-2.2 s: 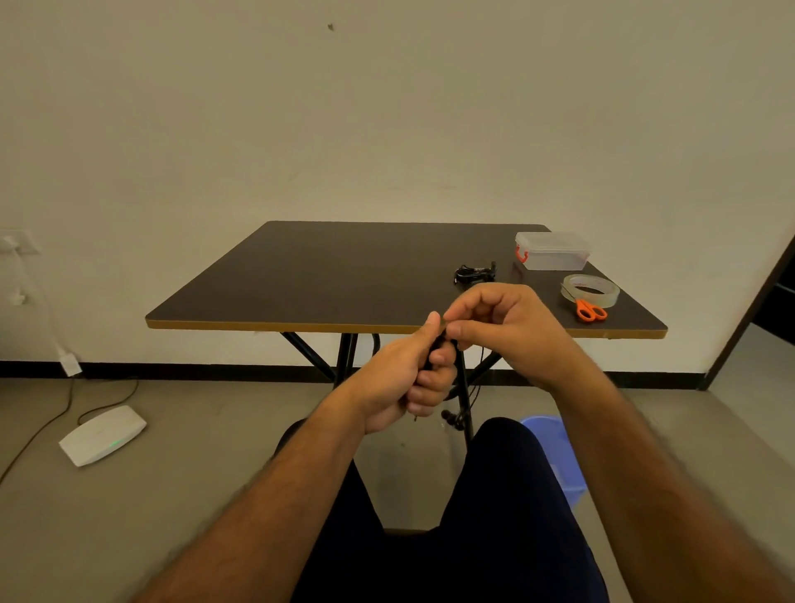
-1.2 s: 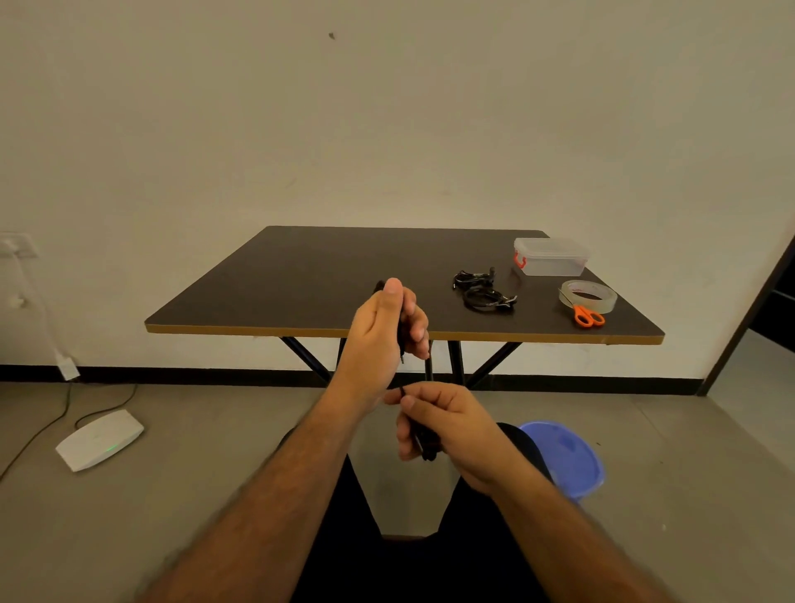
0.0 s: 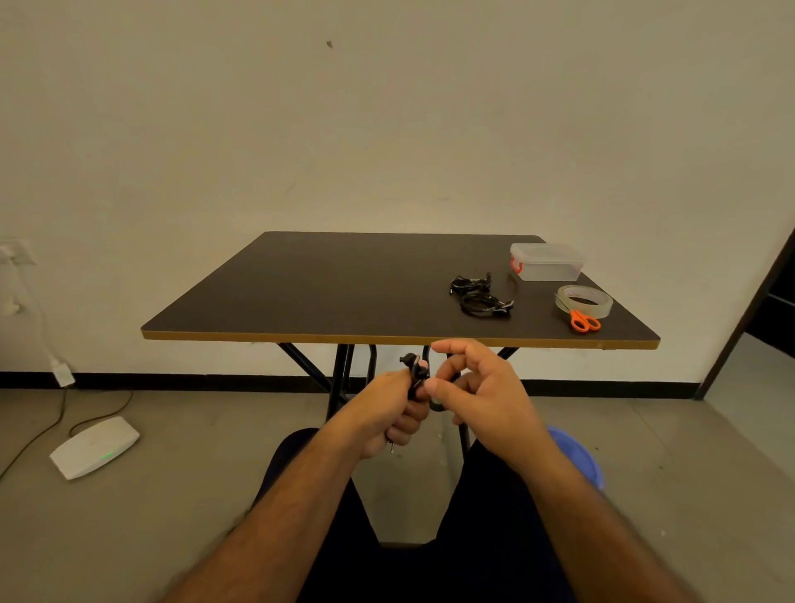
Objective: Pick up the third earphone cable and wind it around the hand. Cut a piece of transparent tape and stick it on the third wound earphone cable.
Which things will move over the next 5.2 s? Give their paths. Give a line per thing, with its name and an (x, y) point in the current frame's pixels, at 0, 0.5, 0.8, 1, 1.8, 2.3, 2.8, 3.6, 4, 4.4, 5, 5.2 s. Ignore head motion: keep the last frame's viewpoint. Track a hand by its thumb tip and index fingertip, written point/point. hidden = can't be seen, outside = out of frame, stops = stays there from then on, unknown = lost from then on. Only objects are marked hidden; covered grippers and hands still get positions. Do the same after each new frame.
black earphone cable: (416, 379) (423, 398) (424, 400) (428, 396) (413, 398) (424, 394) (405, 371) (403, 303) stops
left hand: (422, 363)/(424, 396) (428, 371)/(432, 410) (437, 363)/(434, 406) (443, 367)/(441, 406) (435, 359)/(436, 401) (424, 341)/(424, 385) (396, 318)/(406, 348) (399, 285)/(408, 299) (399, 290)/(396, 300) (390, 292)/(390, 301) (385, 277)/(385, 292) (398, 266)/(398, 270)
right hand: (427, 379)/(429, 347) (426, 379)/(426, 377) (434, 375)/(430, 378) (439, 377)/(429, 367) (432, 364)/(418, 375) (425, 363)/(410, 372) (413, 339)/(400, 340) (404, 290)/(407, 285) (402, 297)/(404, 293) (401, 298)/(410, 302) (410, 280)/(412, 286) (429, 270)/(431, 271)

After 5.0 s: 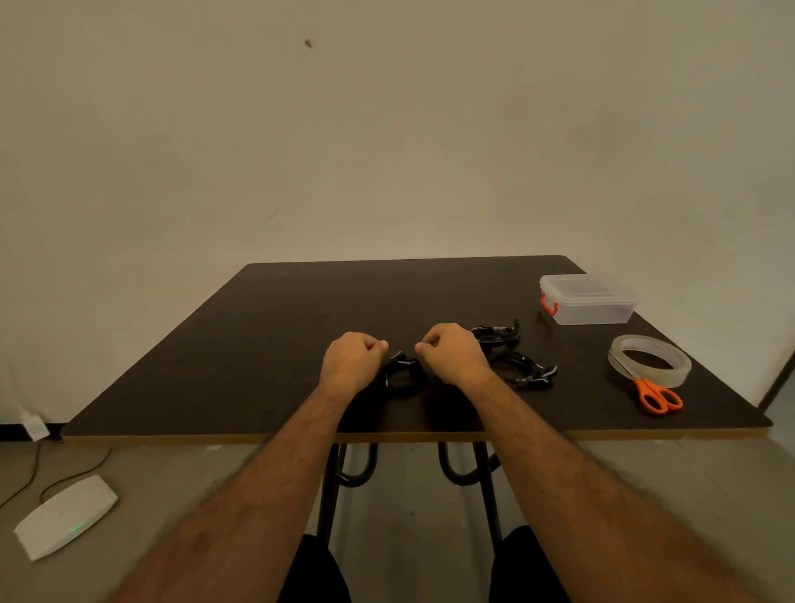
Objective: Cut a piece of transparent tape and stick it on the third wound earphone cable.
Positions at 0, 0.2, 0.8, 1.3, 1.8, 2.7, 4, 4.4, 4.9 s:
orange-handled scissors: (651, 392) (651, 392) (651, 392) (644, 390) (650, 386) (667, 357) (652, 397) (650, 400) (646, 395)
piece of transparent tape: hidden hidden hidden hidden hidden hidden (617, 368) (604, 366) (603, 345)
left hand: (385, 341)/(385, 358) (401, 328)/(401, 329) (528, 331)/(528, 326) (610, 365)/(600, 366) (626, 362)/(627, 363) (604, 373)/(610, 372) (605, 371)/(610, 374) (590, 370)/(591, 372) (590, 345)/(592, 347)
right hand: (418, 343)/(420, 348) (442, 331)/(444, 330) (652, 355)/(655, 352) (644, 392)/(651, 383) (649, 394)/(645, 386) (663, 372)/(674, 353) (637, 365)/(623, 411) (628, 386)/(626, 410) (633, 400)/(651, 372)

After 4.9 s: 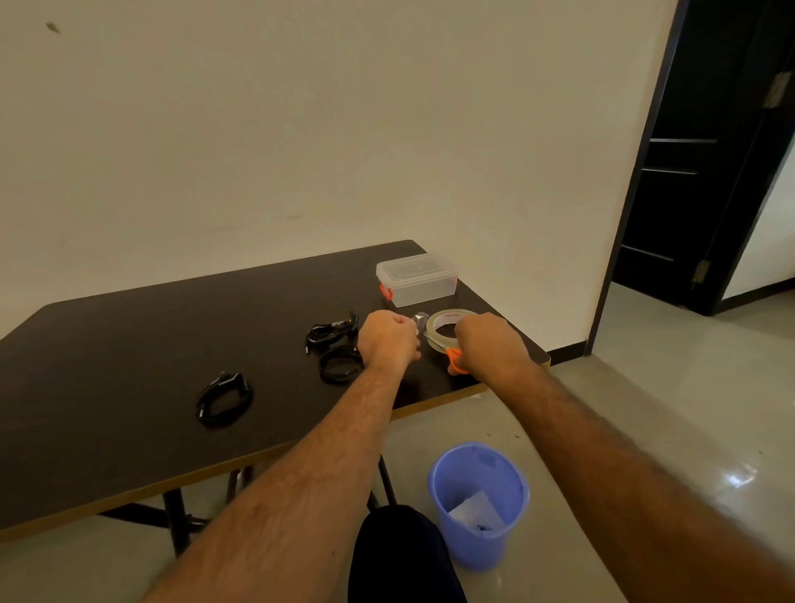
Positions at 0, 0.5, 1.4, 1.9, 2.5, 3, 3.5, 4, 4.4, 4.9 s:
black earphone cable: (224, 398) (224, 398) (224, 398) (224, 398) (227, 398) (220, 377) (73, 286) outside outside outside
piece of transparent tape: (420, 321) (375, 322) (259, 325) (238, 335) (242, 354) (214, 283) (15, 127) outside outside outside
left hand: (408, 323)/(412, 324) (436, 337)/(445, 337) (249, 324)/(251, 319) (205, 386)/(191, 399) (214, 392)/(201, 399) (209, 354)/(204, 364) (30, 211)/(56, 249) outside outside/(9, 8) outside
right hand: (448, 366)/(462, 336) (451, 364)/(456, 353) (260, 313)/(262, 319) (247, 319)/(245, 326) (247, 345)/(246, 341) (224, 294)/(221, 277) (45, 133)/(37, 119) outside outside outside

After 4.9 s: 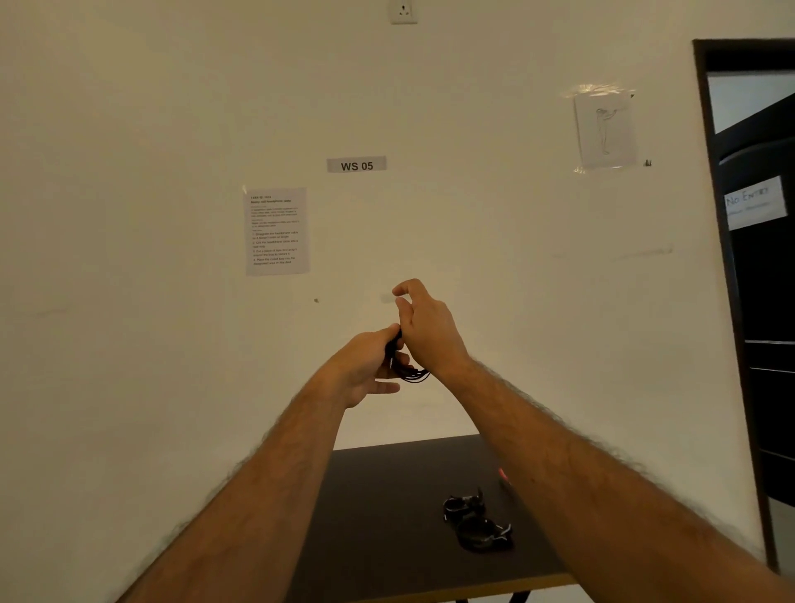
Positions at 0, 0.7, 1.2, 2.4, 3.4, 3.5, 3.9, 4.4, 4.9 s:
black earphone cable: (405, 361) (402, 358) (403, 360) (414, 380) (416, 375) (418, 376) (422, 376) stops
piece of transparent tape: (389, 298) (400, 300) (425, 319) (416, 340) (414, 350) (416, 349) (419, 348) (420, 354) (423, 354)
left hand: (396, 324)/(406, 350) (388, 326)/(397, 347) (389, 330)/(389, 348) (398, 343)/(399, 356) (403, 343)/(419, 365) (404, 342)/(421, 364) (412, 336)/(423, 359) (419, 352)/(419, 358) (423, 363)/(415, 358)
right hand: (404, 297)/(397, 293) (408, 296)/(402, 300) (430, 310)/(430, 310) (419, 349)/(415, 345) (423, 333)/(412, 346) (424, 335)/(413, 346) (424, 336)/(415, 348) (422, 355)/(417, 362) (426, 361)/(422, 366)

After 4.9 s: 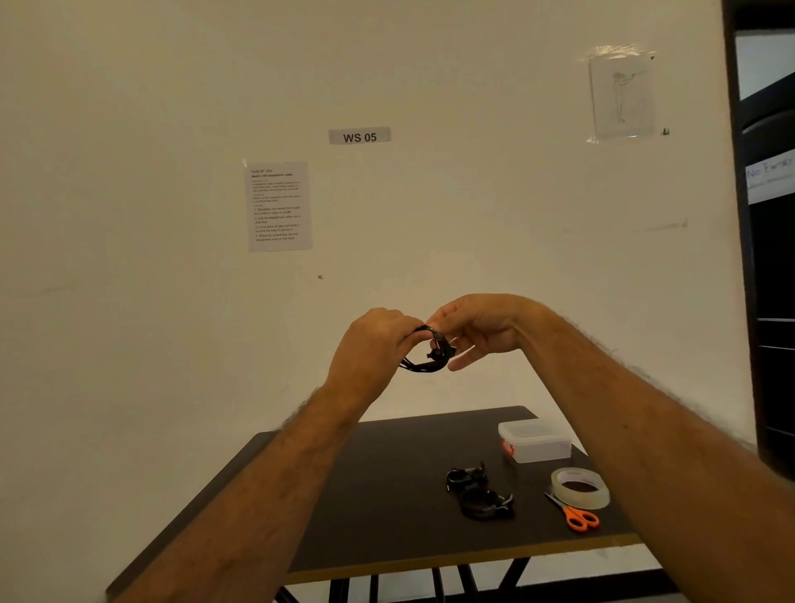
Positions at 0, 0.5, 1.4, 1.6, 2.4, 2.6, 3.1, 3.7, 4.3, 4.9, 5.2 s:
black earphone cable: (427, 349) (427, 358) (414, 360) (411, 363) (407, 371) (407, 375) (414, 387) (410, 397) (406, 412) (423, 485) (429, 496)
piece of transparent tape: (426, 327) (430, 334) (414, 344) (413, 346) hidden hidden hidden hidden hidden hidden hidden
left hand: (427, 336)/(418, 331) (434, 332)/(433, 327) (406, 335)/(404, 350) (403, 339)/(405, 356) (409, 340)/(404, 358) (401, 343)/(409, 359) (418, 360)/(421, 367) (405, 367)/(413, 384) (397, 385)/(409, 400) (404, 471)/(408, 470) (407, 488)/(405, 479)
right hand: (429, 334)/(425, 339) (431, 345)/(427, 346) (421, 354)/(409, 341) (420, 359)/(413, 341) (404, 345)/(408, 349) (406, 349)/(414, 353) (424, 373)/(426, 370) (413, 377)/(415, 371) (406, 388)/(414, 392) (431, 469)/(430, 471) (436, 482)/(440, 485)

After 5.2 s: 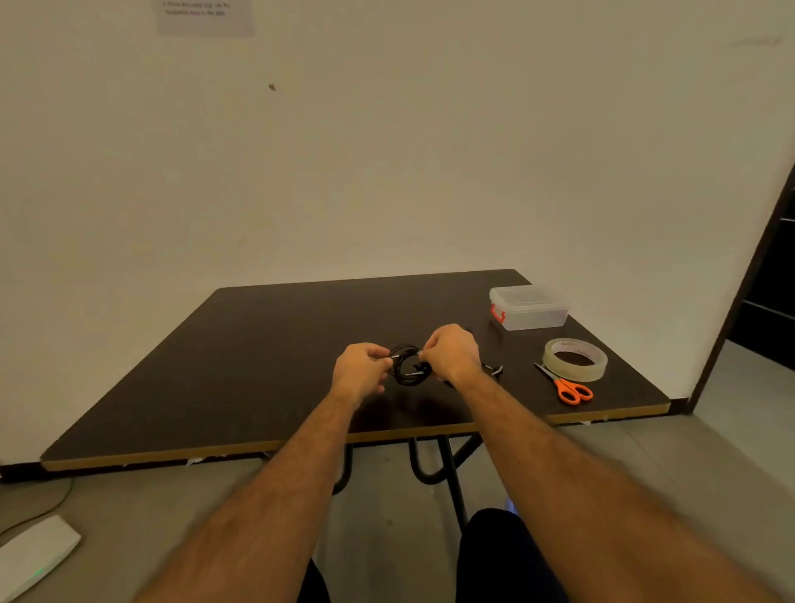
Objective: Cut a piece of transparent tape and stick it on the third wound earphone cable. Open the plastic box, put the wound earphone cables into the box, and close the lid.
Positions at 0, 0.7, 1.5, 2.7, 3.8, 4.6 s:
clear plastic box with red latches: (529, 315) (529, 315) (534, 306) (371, 317) (340, 352) (340, 352)
clear plastic lid: (528, 297) (528, 297) (533, 283) (364, 285) (320, 299) (338, 263)
left hand: (386, 358)/(384, 348) (397, 324)/(392, 330) (510, 288)/(496, 297) (343, 302)/(332, 305) (304, 308)/(298, 313) (309, 279)/(301, 272)
right hand: (420, 353)/(423, 355) (439, 319)/(446, 323) (556, 280)/(560, 280) (397, 298)/(410, 299) (367, 308)/(379, 311) (376, 275)/(377, 271)

